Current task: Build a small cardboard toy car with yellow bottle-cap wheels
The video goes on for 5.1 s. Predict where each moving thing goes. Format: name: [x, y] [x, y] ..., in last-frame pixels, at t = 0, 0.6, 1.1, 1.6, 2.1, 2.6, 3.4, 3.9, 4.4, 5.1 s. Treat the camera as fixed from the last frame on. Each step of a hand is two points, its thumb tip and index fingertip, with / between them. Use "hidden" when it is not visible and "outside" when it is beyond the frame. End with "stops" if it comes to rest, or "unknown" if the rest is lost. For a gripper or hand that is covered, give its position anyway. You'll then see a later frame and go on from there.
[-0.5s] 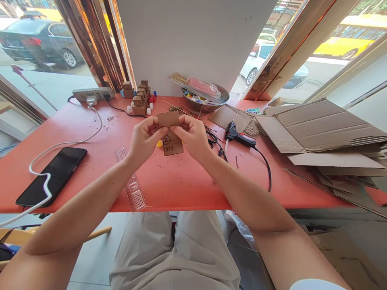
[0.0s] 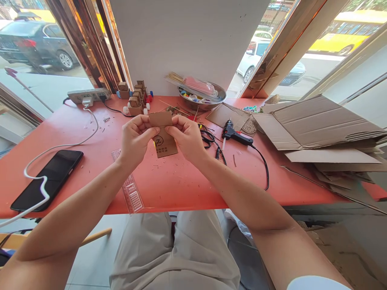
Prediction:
folded cardboard piece: [163, 134] [164, 137] [170, 138] [172, 132] [168, 131] [167, 135] [169, 150] [169, 160] [163, 145] [163, 158]
left hand: [159, 129]/[153, 125] [159, 131]/[148, 133] [163, 117]/[162, 130] [170, 130]/[166, 122] [170, 128]/[163, 126] [172, 129]/[166, 130] [183, 150]/[162, 154] [184, 158]/[158, 163] [179, 144]/[162, 151] [180, 154]/[156, 158]
right hand: [162, 128]/[164, 129] [161, 129]/[164, 129] [170, 129]/[171, 129] [172, 125]/[168, 123] [170, 129]/[165, 125] [156, 131]/[166, 130] [164, 132]/[181, 139] [153, 142]/[181, 146] [158, 126]/[182, 137] [153, 129]/[179, 141]

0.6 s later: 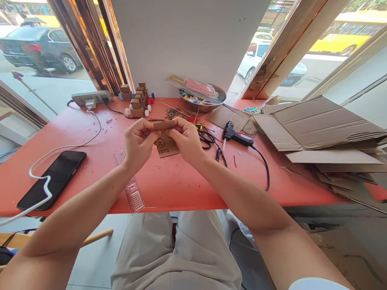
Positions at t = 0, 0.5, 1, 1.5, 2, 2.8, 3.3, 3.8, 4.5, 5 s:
folded cardboard piece: [166, 138] [171, 139] [173, 133] [169, 133] [169, 136] [170, 150] [170, 160] [164, 146] [164, 158] [163, 145]
left hand: [160, 133]/[150, 134] [164, 119]/[164, 131] [171, 131]/[167, 124] [171, 129]/[164, 127] [174, 131]/[167, 131] [184, 151]/[163, 154] [185, 159]/[159, 164] [180, 144]/[164, 151] [181, 154]/[157, 158] [181, 141]/[164, 148]
right hand: [163, 131]/[166, 131] [171, 131]/[172, 131] [173, 127]/[169, 125] [171, 130]/[166, 127] [158, 132]/[167, 131] [165, 133]/[181, 140] [155, 143]/[182, 146] [160, 127]/[183, 138] [155, 131]/[180, 142] [159, 126]/[169, 138]

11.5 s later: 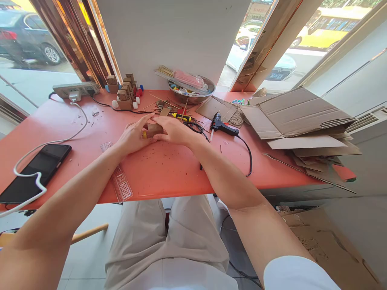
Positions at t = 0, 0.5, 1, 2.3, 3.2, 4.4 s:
folded cardboard piece: [155, 129] [156, 131] [156, 128] [136, 109] stops
black hot glue gun: [221, 126] [218, 123] [228, 91] [178, 114] stops
left hand: [156, 138]/[154, 115] [156, 136]/[156, 121] [159, 135]/[157, 121] [139, 110]/[135, 102] [138, 110]/[134, 103] [138, 110]/[132, 103]
right hand: [152, 134]/[145, 121] [219, 132]/[218, 129] [217, 104]/[218, 101] [170, 120]/[180, 125] [172, 123]/[184, 127] [169, 125]/[180, 129]

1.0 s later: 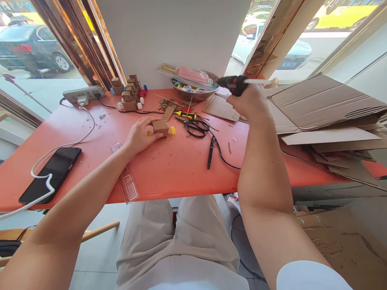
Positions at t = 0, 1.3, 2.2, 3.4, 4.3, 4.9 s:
folded cardboard piece: [160, 128] [140, 110] stops
black hot glue gun: [235, 85] [182, 112] [183, 113] [180, 114] [170, 114] [171, 114]
left hand: [163, 134]/[161, 121] [142, 110]/[139, 103] stops
right hand: [223, 100]/[224, 96] [175, 119]/[185, 123] [176, 122]/[189, 126] [173, 124]/[185, 128] [165, 123]/[166, 126] [163, 124]/[167, 125]

